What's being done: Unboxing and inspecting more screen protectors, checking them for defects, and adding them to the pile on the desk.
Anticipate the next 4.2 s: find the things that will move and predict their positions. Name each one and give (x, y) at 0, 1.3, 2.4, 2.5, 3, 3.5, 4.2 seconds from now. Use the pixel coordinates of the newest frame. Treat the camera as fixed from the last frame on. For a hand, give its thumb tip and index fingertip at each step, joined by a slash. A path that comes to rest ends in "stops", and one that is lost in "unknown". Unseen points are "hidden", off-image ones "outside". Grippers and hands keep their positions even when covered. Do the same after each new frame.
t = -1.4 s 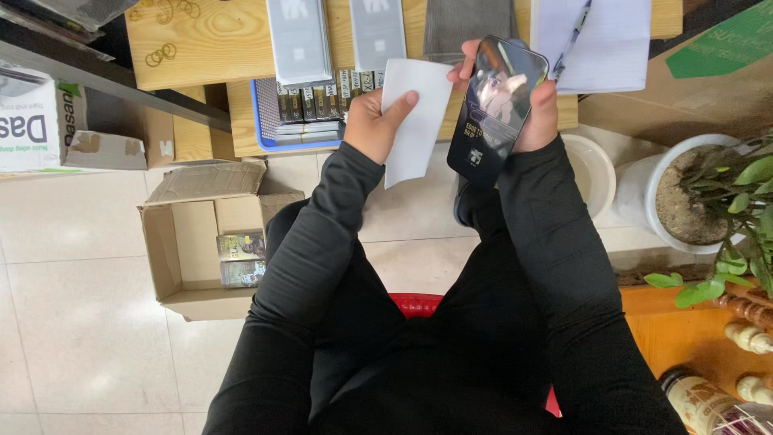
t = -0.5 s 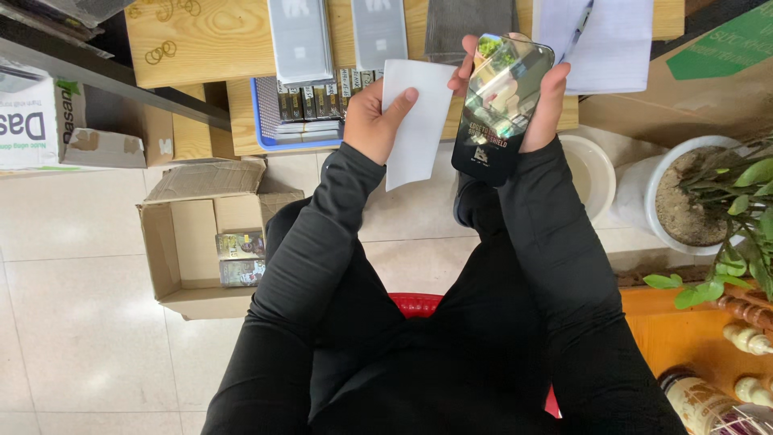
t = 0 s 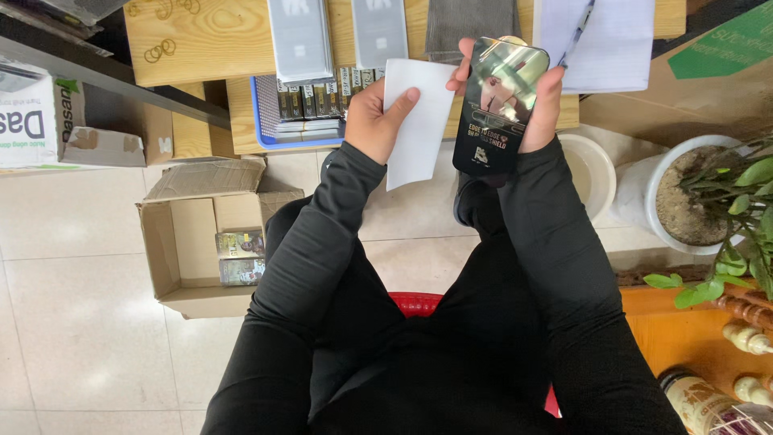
black glass screen protector: (500, 106) (528, 81) (433, 125) (430, 132) (392, 101) (418, 64) (460, 106)
white translucent sleeve: (418, 121) (436, 162) (432, 137) (430, 134) (392, 101) (418, 64) (460, 106)
left hand: (415, 95)/(418, 100) (447, 169)/(430, 167) (432, 109)/(430, 121) (430, 107)/(434, 107) (370, 60)/(378, 88) (393, 68)/(371, 106) (445, 118)/(422, 132)
right hand: (562, 78)/(467, 51) (613, 48)/(521, 55) (481, 65)/(446, 71) (471, 69)/(443, 80) (396, 154)/(389, 151) (397, 135)/(391, 127) (496, 46)/(499, 83)

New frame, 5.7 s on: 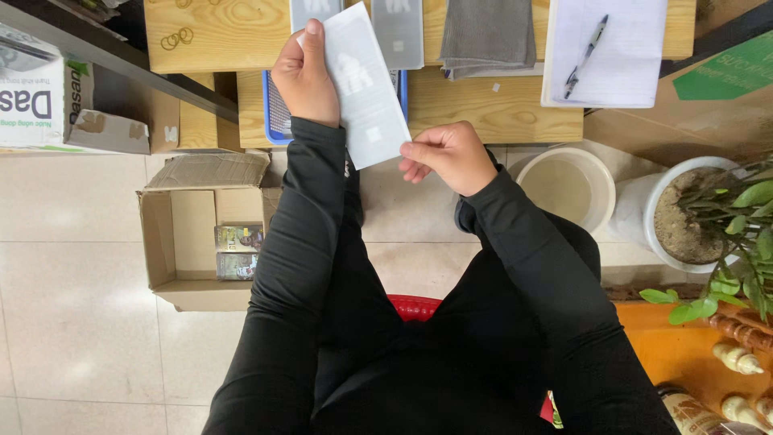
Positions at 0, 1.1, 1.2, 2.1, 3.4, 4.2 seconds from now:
black glass screen protector: (360, 89) (490, 37) (469, 42) (319, 23) stops
white translucent sleeve: (360, 87) (490, 37) (469, 42) (319, 23) stops
black glass screen protector: (397, 23) (397, 23) (397, 23) (397, 23) (397, 23) (420, 43)
white translucent sleeve: (397, 23) (397, 23) (397, 23) (397, 23) (397, 23) (420, 43)
left hand: (312, 30)/(317, 71) (418, 86)/(403, 123) (416, 86)/(414, 84) (336, 44)/(305, 26) (411, 74)/(420, 97) (414, 89)/(417, 96)
right hand: (401, 154)/(401, 165) (491, 66)/(480, 65) (473, 75)/(463, 79) (417, 139)/(416, 122) (425, 162)/(428, 147) (454, 93)/(458, 105)

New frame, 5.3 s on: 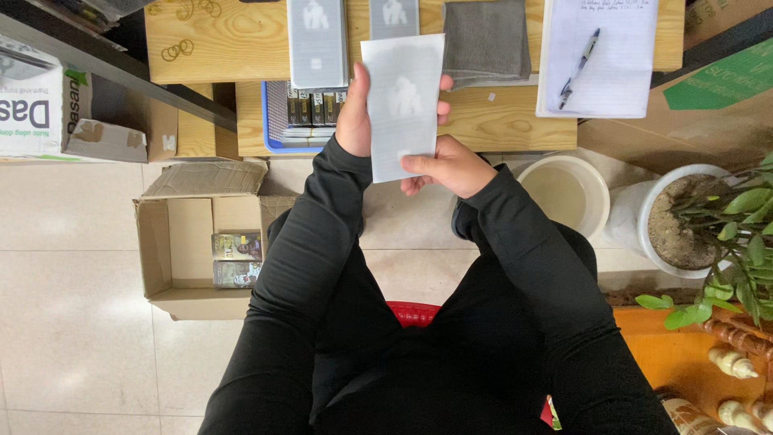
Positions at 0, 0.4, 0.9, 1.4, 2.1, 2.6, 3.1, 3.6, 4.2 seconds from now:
black glass screen protector: (403, 109) (416, 88) (456, 117) (521, 116) (505, 110) (619, 89) (532, 113) (512, 139) (497, 152)
white translucent sleeve: (403, 109) (415, 111) (447, 152) (507, 152) (489, 147) (508, 179) (463, 152) (453, 158) (443, 165)
left hand: (356, 71)/(439, 72) (371, 78)/(449, 83) (414, 106)/(491, 119) (473, 226)/(503, 199) (466, 175)/(515, 172) (493, 177)/(515, 208) (468, 146)/(505, 145) (462, 140)/(519, 156) (450, 141)/(515, 172)
right hand: (403, 167)/(395, 167) (413, 163)/(401, 150) (525, 104)/(489, 82) (589, 85)/(525, 47) (569, 81)/(518, 36) (697, 73)/(714, 21) (609, 81)/(559, 46) (579, 113)/(527, 63) (543, 152)/(507, 83)

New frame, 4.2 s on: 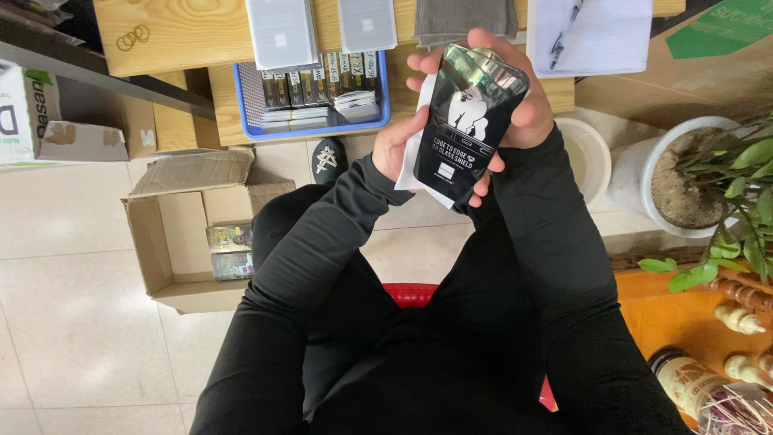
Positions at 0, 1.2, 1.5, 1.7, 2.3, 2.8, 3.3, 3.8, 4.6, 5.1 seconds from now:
black glass screen protector: (471, 124) (469, 125) (472, 116) (461, 100) (430, 90) (342, 44) (412, 85) (399, 72) (420, 98) (372, 57)
white translucent sleeve: (417, 143) (417, 139) (417, 139) (426, 150) (399, 75) (293, 22) (381, 55) (360, 37) (394, 58) (328, 30)
left hand: (424, 114)/(497, 143) (426, 112)/(495, 144) (426, 107)/(500, 136) (409, 88)/(491, 111) (399, 79)/(462, 82) (295, 35)/(370, 23) (377, 69)/(429, 64) (360, 57)/(416, 52) (395, 79)/(438, 81) (334, 39)/(393, 33)
right hand: (522, 121)/(476, 43) (520, 119)/(472, 42) (536, 83)/(478, 24) (530, 43)/(472, 5) (470, 75)/outside (366, 200)/(332, 152) (434, 116)/(400, 54) (431, 126)/(425, 35) (449, 95)/(422, 25) (393, 172)/(364, 102)

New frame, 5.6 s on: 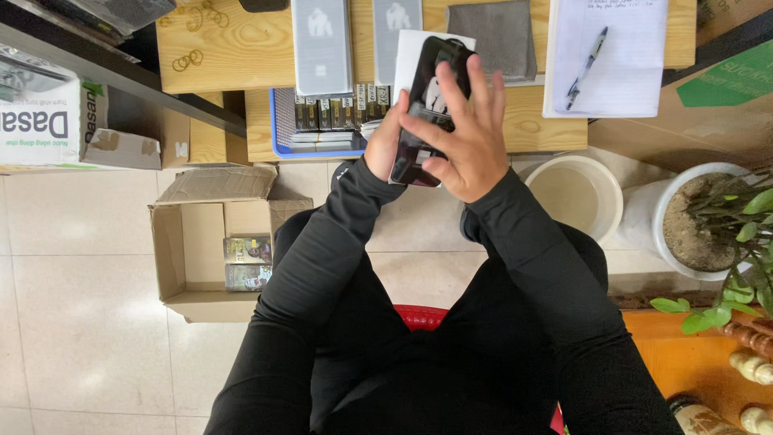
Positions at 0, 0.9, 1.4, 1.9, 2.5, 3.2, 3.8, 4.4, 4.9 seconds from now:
black glass screen protector: (431, 111) (455, 127) (445, 117) (444, 114) (388, 81) (373, 75) (362, 75) (385, 82) (430, 109)
white translucent sleeve: (407, 79) (433, 93) (411, 93) (403, 91) (343, 55) (326, 62) (335, 89) (343, 70) (408, 90)
left hand: (405, 96)/(442, 80) (435, 121)/(472, 149) (418, 115)/(463, 128) (412, 109)/(451, 103) (351, 79)/(411, 60) (335, 68)/(397, 52) (315, 71)/(372, 44) (353, 73)/(401, 66) (425, 118)/(423, 72)
right hand: (429, 173)/(400, 120) (470, 131)/(464, 62) (495, 118)/(498, 45) (493, 120)/(499, 45) (439, 159)/(426, 99) (411, 202)/(386, 146) (431, 182)/(412, 125) (417, 205)/(391, 149) (464, 170)/(420, 133)

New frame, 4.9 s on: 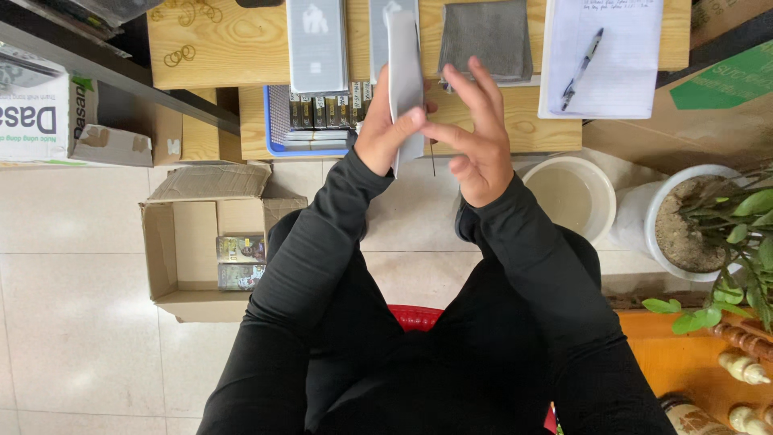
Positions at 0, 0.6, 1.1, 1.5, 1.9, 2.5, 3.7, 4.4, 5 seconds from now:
black glass screen protector: (426, 109) (459, 124) (463, 120) (471, 118) (474, 120) (498, 124) (493, 125) stops
white translucent sleeve: (405, 89) (445, 113) (447, 112) (451, 109) (457, 105) (392, 70) (435, 84) stops
left hand: (421, 117)/(419, 71) (466, 179)/(457, 86) (466, 186)/(453, 80) (468, 180)/(453, 84) (471, 168)/(459, 86) (391, 91)/(402, 76) (444, 120)/(455, 109) stops
right hand: (460, 170)/(417, 133) (523, 119)/(493, 59) (524, 114)/(482, 62) (528, 106)/(486, 64) (498, 108)/(462, 74) (572, 100)/(472, 84) (562, 90)/(466, 87) (564, 100)/(497, 123) (561, 88)/(481, 97)

